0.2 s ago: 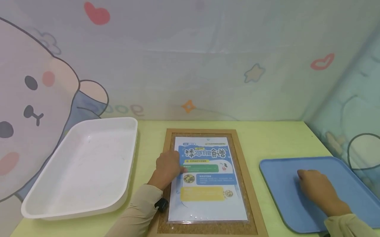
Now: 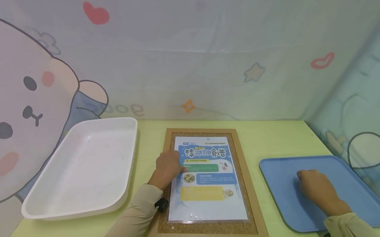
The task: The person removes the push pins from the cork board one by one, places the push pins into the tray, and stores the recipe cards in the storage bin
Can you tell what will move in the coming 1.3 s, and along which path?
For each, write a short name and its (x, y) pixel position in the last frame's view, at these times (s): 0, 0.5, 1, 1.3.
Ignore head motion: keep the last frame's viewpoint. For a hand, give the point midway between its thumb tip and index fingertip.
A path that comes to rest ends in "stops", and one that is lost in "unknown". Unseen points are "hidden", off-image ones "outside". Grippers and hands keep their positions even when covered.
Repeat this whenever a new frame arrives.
right hand: (295, 176) (286, 170) (242, 152) (215, 142)

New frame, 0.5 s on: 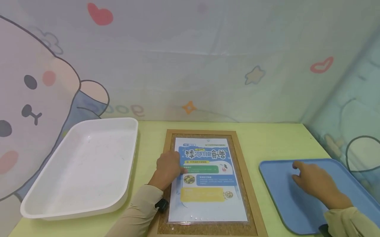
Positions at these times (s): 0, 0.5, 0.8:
right hand: (286, 172) (242, 154) (215, 143)

